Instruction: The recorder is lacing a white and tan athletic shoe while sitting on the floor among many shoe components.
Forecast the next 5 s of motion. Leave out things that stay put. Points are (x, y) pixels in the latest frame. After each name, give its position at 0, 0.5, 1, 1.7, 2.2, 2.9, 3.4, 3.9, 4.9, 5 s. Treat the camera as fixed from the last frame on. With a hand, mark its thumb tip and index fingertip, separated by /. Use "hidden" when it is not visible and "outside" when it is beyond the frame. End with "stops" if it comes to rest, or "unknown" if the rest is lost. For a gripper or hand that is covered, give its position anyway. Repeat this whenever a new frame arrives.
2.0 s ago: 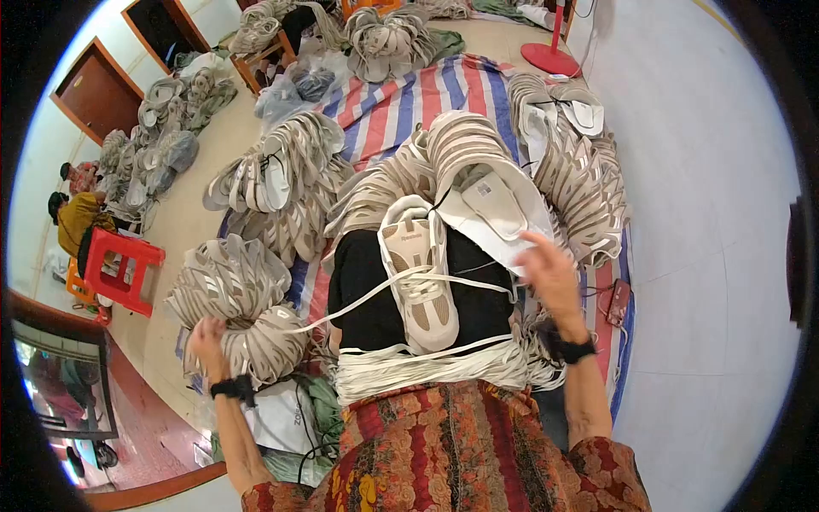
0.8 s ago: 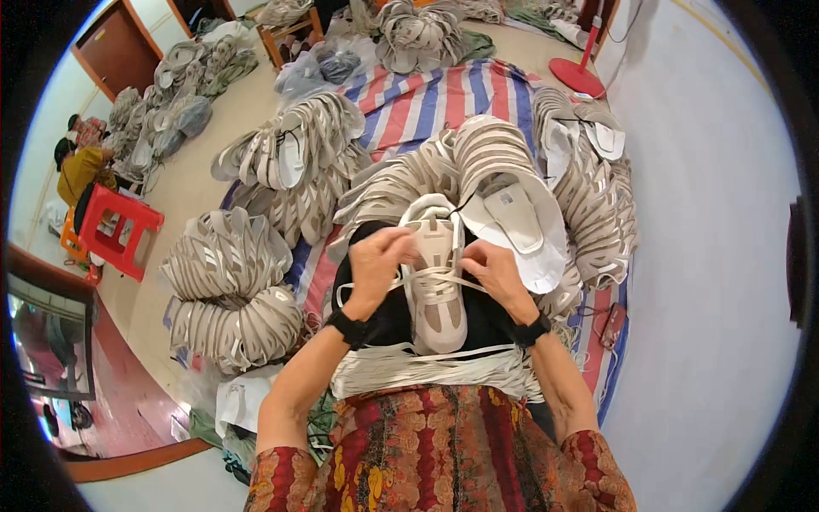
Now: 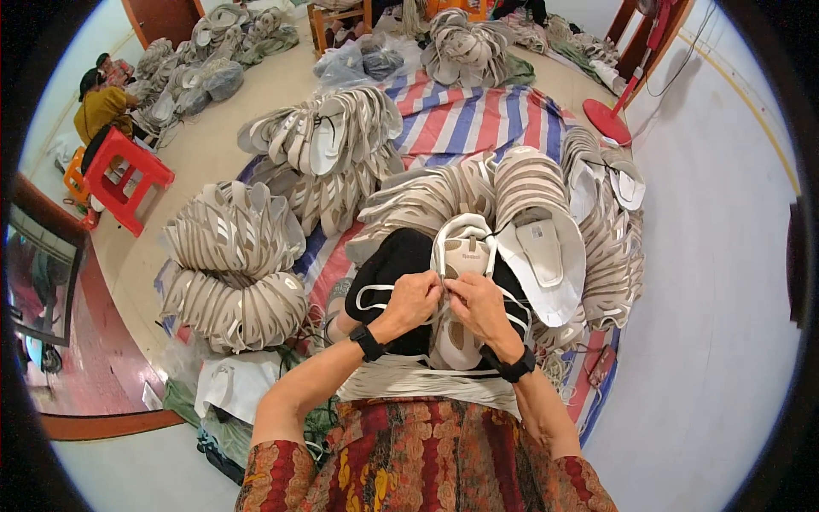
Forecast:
flat white shoelace: (448, 297) (452, 292) (468, 296) (466, 299) (467, 301) (460, 297) (461, 297) (457, 296) stops
left hand: (439, 287)/(435, 285) (438, 289)/(446, 266) (475, 282)/(481, 274) (455, 284)/(453, 278) (453, 268)/(454, 239) (446, 276)/(449, 241) (445, 274)/(449, 241) (436, 266)/(445, 251) (446, 270)/(446, 267) (448, 278)/(448, 274)
right hand: (453, 296)/(449, 287) (457, 287)/(461, 286) (493, 287)/(488, 260) (469, 293)/(469, 278) (477, 311)/(474, 306) (476, 284)/(476, 282) (471, 284)/(469, 279) (460, 284)/(460, 278) (458, 301)/(461, 296) (459, 305)/(462, 299)

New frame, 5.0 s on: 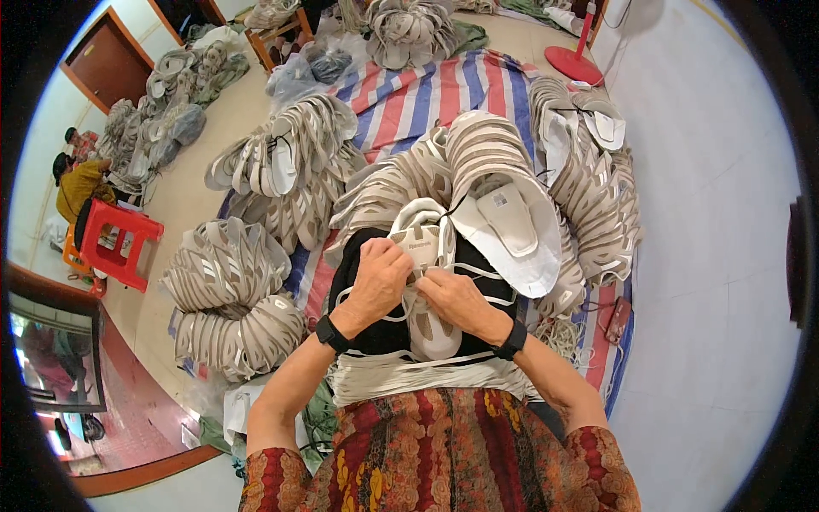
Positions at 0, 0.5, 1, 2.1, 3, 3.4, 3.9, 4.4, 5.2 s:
left hand: (407, 270)/(406, 266) (412, 268)/(413, 266) (412, 269)/(411, 269) (411, 279)/(409, 276) (277, 274)/(273, 278) (386, 262)/(384, 253) (312, 250)/(301, 244) (316, 265)/(308, 261) (401, 283)/(396, 281)
right hand: (428, 295)/(428, 288) (428, 299)/(430, 293) (436, 270)/(434, 263) (439, 267)/(438, 254) (512, 227)/(515, 217) (474, 308)/(471, 264) (468, 281)/(462, 274) (460, 274)/(468, 272) (465, 249)/(471, 250)

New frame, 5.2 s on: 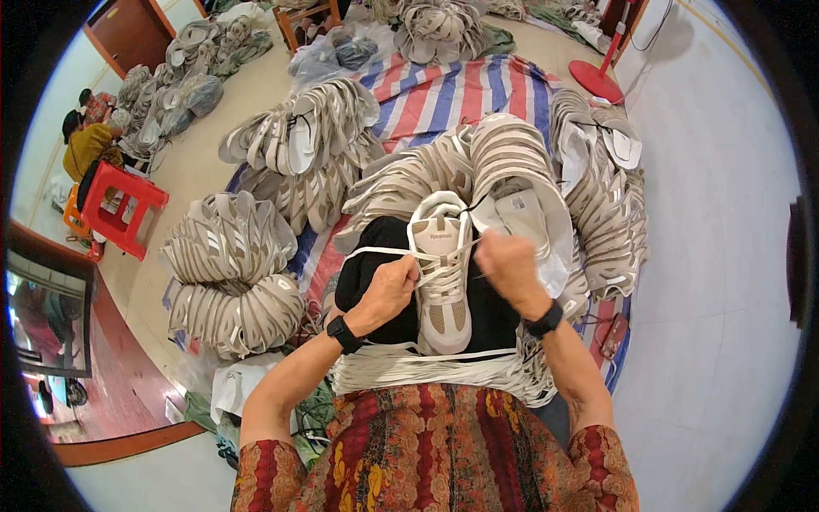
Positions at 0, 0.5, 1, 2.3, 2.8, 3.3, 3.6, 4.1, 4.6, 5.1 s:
flat white shoelace: (439, 268) (441, 268) (443, 267) (442, 274) (444, 271) (455, 272) (446, 272) (444, 274) (447, 279) (443, 274)
left hand: (415, 274)/(411, 272) (419, 278)/(410, 273) (411, 249)/(415, 236) (428, 248)/(418, 239) (369, 279)/(369, 287) (195, 353)/(196, 353) (194, 342)/(193, 336) (353, 225)/(354, 215) (455, 245)/(459, 247) (411, 226)/(414, 221)
right hand: (483, 247)/(489, 249) (467, 260)/(474, 249) (482, 243)/(487, 247) (466, 259)/(468, 251) (563, 261)/(568, 264) (688, 284)/(689, 288) (674, 350)/(675, 343) (480, 263)/(474, 256) (471, 264)/(471, 267) (468, 261)/(466, 257)

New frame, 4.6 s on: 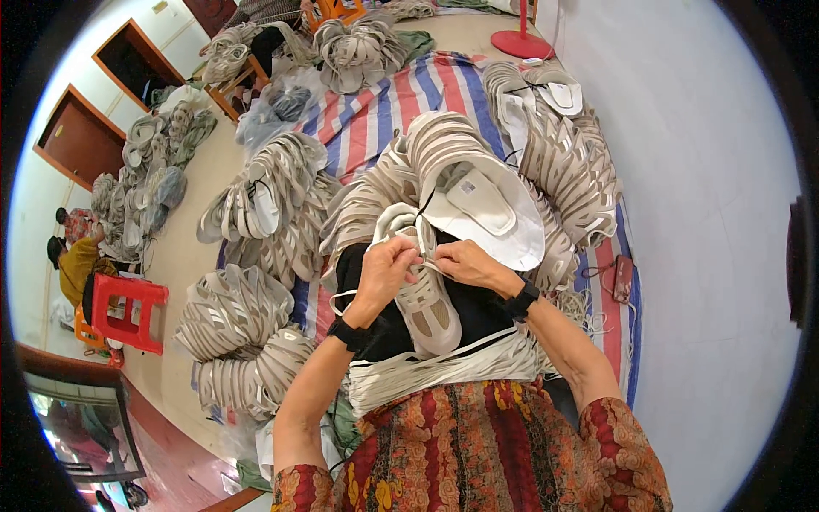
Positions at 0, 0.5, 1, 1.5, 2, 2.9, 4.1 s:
left hand: (414, 250)/(419, 251) (368, 247)/(371, 242) (386, 282)/(389, 287) (388, 285)/(391, 289) (391, 276)/(389, 277) (400, 275)/(395, 273) (384, 288)/(382, 285)
right hand: (438, 262)/(440, 264) (432, 260)/(430, 257) (402, 270)/(397, 263) (405, 277)/(396, 269) (408, 270)/(403, 264) (411, 274)/(405, 266) (460, 201)/(451, 191)

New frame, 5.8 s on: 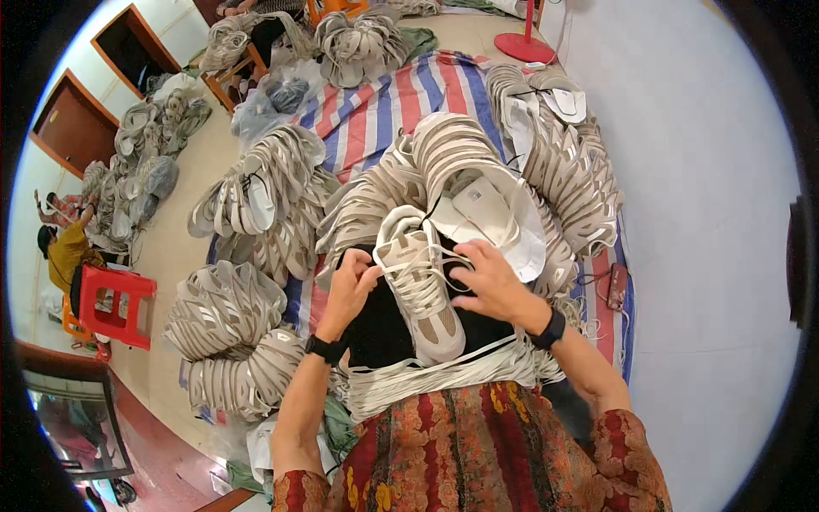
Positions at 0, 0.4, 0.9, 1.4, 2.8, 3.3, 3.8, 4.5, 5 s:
left hand: (371, 267)/(367, 258) (249, 286)/(241, 284) (381, 279)/(380, 276) (243, 366)/(244, 362) (420, 247)/(425, 251) (371, 266)/(376, 268) (392, 282)/(398, 288) (391, 278)/(389, 280) (375, 281)/(363, 264)
right hand: (458, 293)/(460, 274) (449, 263)/(444, 249) (440, 269)/(441, 262) (618, 180)/(620, 180) (439, 254)/(441, 254) (401, 260)/(398, 254) (402, 270)/(399, 267) (420, 261)/(422, 259) (471, 228)/(456, 212)

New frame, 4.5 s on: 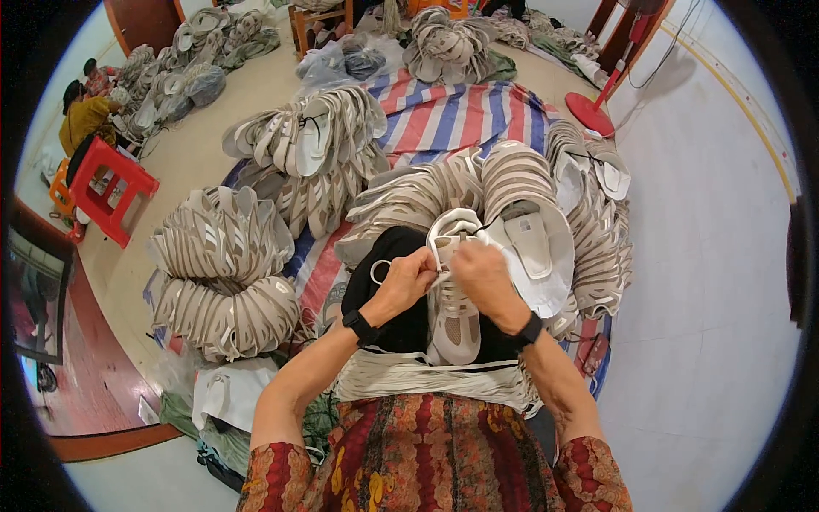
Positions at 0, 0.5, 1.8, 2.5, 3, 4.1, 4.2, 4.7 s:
left hand: (431, 270)/(429, 271) (417, 267)/(412, 247) (363, 245)/(359, 230) (437, 256)/(436, 246) (415, 268)/(410, 262) (335, 245)/(339, 236) (360, 232)/(364, 221) (454, 234)/(458, 237)
right hand: (467, 264)/(470, 263) (520, 253)/(516, 234) (481, 261)/(481, 256) (522, 258)/(522, 258) (523, 257)/(525, 257) (520, 306)/(528, 296) (504, 288)/(510, 274) (487, 264)/(481, 265)

